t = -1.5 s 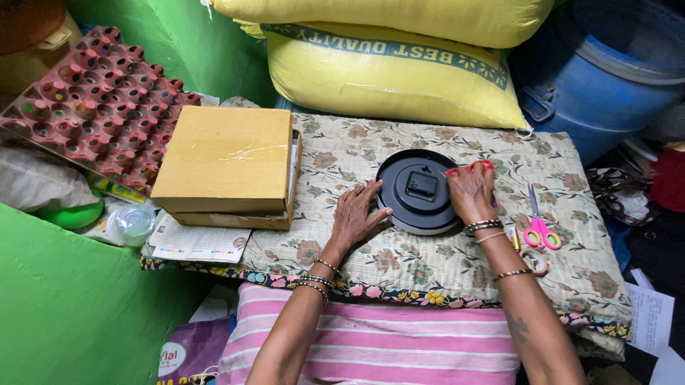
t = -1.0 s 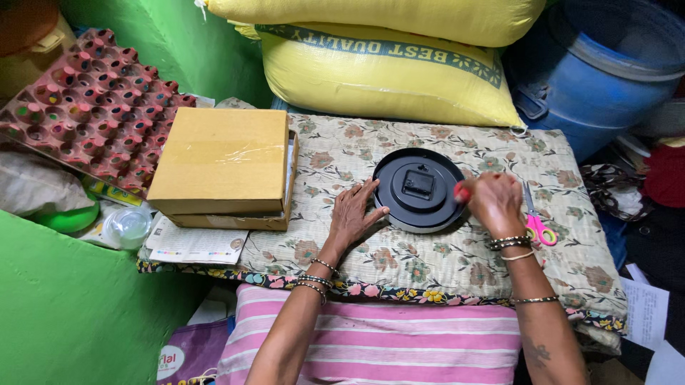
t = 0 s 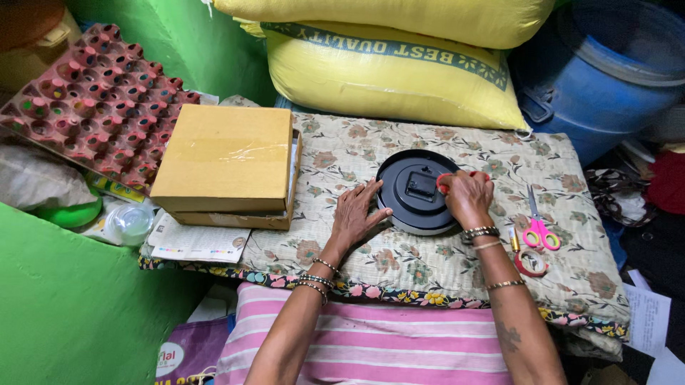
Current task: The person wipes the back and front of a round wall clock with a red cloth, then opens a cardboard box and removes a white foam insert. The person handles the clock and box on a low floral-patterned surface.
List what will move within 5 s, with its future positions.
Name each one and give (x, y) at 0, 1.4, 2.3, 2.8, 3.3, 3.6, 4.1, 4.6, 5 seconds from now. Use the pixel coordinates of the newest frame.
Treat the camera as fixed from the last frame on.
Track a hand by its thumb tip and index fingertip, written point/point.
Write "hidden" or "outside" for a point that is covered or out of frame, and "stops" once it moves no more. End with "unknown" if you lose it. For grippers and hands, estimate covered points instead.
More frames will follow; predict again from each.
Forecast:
red cloth: (449, 181) (408, 175) (418, 160) (416, 180) (419, 149) (410, 156) (425, 168) (433, 203) (396, 179)
right hand: (451, 191)/(441, 185) (409, 193)/(394, 187) (413, 178)/(402, 176) (412, 199)/(401, 202) (398, 172)/(394, 175) (392, 181)/(391, 184) (425, 167)/(426, 162) (439, 207)/(441, 207) (413, 190)/(397, 176)

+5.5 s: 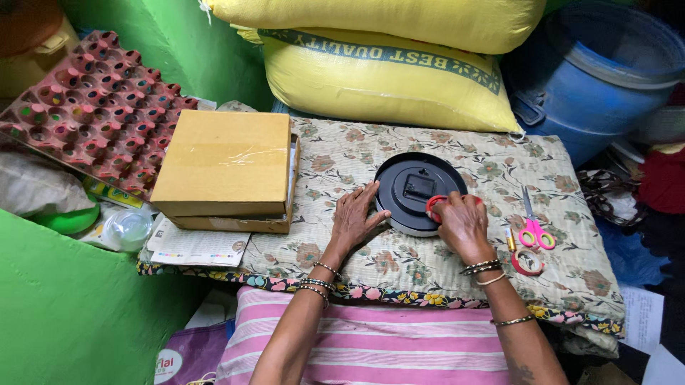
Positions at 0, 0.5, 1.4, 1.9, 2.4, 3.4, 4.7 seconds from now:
red cloth: (439, 204) (413, 208) (477, 200) (446, 161) (388, 167) (446, 205) (435, 170)
right hand: (446, 221)/(434, 213) (419, 223)/(403, 221) (449, 219)/(447, 214) (447, 165)/(441, 157) (391, 173)/(383, 167) (452, 210)/(445, 212) (441, 174)/(432, 166)

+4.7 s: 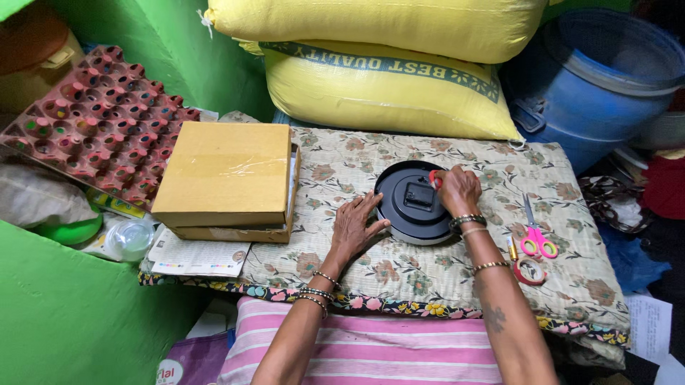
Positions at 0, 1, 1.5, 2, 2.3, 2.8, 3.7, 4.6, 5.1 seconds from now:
red cloth: (437, 179) (442, 204) (416, 168) (390, 173) (396, 196) (452, 217) (477, 198) (456, 167) (467, 218)
left hand: (391, 224)/(380, 195) (389, 223)/(379, 193) (390, 224)/(377, 191) (389, 223)/(373, 188) (390, 224)/(368, 187) (394, 227)/(384, 193) (392, 221)/(381, 197) (382, 217)/(374, 197) (387, 215)/(371, 188)
right hand: (442, 184)/(434, 175) (444, 185)/(448, 183) (419, 170)/(414, 166) (392, 198)/(378, 192) (403, 221)/(392, 218) (445, 232)/(438, 233) (451, 215)/(451, 219) (444, 183)/(440, 180) (429, 224)/(434, 229)

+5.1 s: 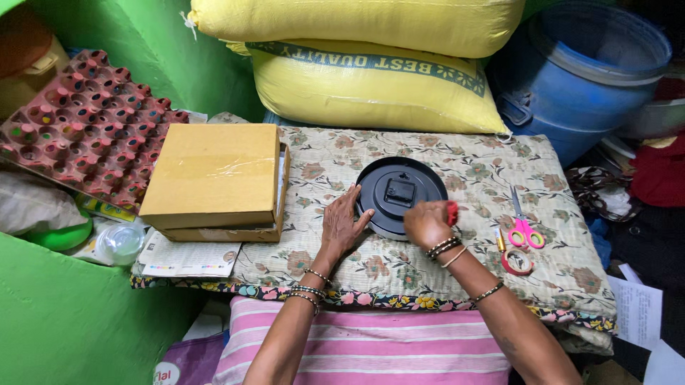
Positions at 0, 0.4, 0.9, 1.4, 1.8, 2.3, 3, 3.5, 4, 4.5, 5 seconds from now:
round wall clock: (401, 197) (402, 196) (401, 197) (399, 199) (395, 201) (394, 201) (395, 202) (395, 199) (396, 183) (401, 190) (406, 205)
red cloth: (452, 213) (376, 217) (461, 195) (419, 217) (453, 192) (390, 223) (373, 233) (365, 223) (398, 204) (436, 221) (455, 245)
left hand: (372, 212)/(357, 186) (366, 208)/(356, 185) (367, 209)/(357, 186) (365, 213)/(355, 191) (366, 217)/(351, 195) (365, 219)/(349, 199) (356, 217)/(354, 200) (351, 220)/(350, 200) (348, 220)/(345, 198) (359, 218)/(350, 201) (374, 225)/(364, 208)
right hand: (415, 220)/(421, 225) (391, 222)/(375, 219) (435, 211)/(436, 210) (409, 234)/(399, 234) (435, 208)/(433, 204) (385, 240)/(374, 229) (367, 252)/(370, 223) (373, 232)/(369, 221) (390, 208)/(392, 195) (440, 203)/(441, 196) (461, 227)/(462, 223)

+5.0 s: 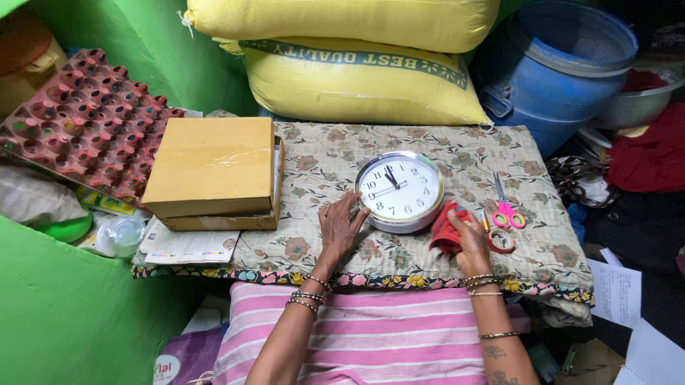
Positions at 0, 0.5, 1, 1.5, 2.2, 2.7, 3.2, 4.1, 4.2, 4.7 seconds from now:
red cloth: (446, 228) (436, 187) (407, 161) (423, 179) (379, 209) (367, 164) (374, 205) (443, 179) (446, 193) (433, 161)
left hand: (369, 211)/(359, 195) (374, 210)/(358, 193) (371, 204)/(354, 180) (370, 203)/(353, 181) (359, 194)/(353, 181) (352, 194)/(352, 182) (356, 193)/(352, 182) (373, 198)/(353, 179) stops
right hand: (451, 210)/(453, 207) (431, 188)/(444, 175) (413, 159)/(404, 154) (429, 180)/(421, 176) (385, 222)/(382, 218) (371, 167)/(366, 167) (382, 213)/(372, 215) (439, 168)/(436, 161) (442, 182)/(445, 175) (423, 163)/(416, 152)

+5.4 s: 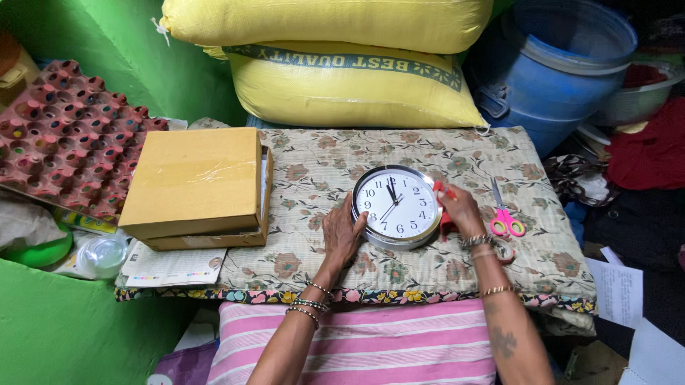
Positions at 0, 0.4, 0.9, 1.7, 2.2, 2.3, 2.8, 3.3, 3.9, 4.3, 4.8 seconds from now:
round wall clock: (396, 204) (397, 206) (395, 206) (398, 203) (399, 205) (399, 205) (427, 193) (465, 179) (457, 183) stops
red cloth: (444, 200) (422, 229) (377, 233) (385, 229) (416, 236) (414, 232) (431, 220) (462, 195) (293, 224) (259, 232) (274, 240)
left hand: (367, 215)/(347, 192) (367, 214)/(348, 192) (363, 214)/(346, 192) (361, 211)/(350, 194) (366, 215)/(351, 196) (366, 216)/(351, 196) (365, 215)/(354, 197) (362, 224)/(356, 209) (218, 212)/(215, 203) (121, 232)/(108, 237) (148, 214)/(118, 203)
right hand: (436, 190)/(440, 183) (414, 239)/(423, 223) (382, 252)/(376, 227) (370, 250)/(368, 225) (409, 262)/(403, 235) (407, 258)/(401, 232) (425, 231)/(419, 217) (456, 204)/(453, 195) (281, 213)/(280, 206) (243, 222)/(252, 198) (262, 225)/(263, 206)

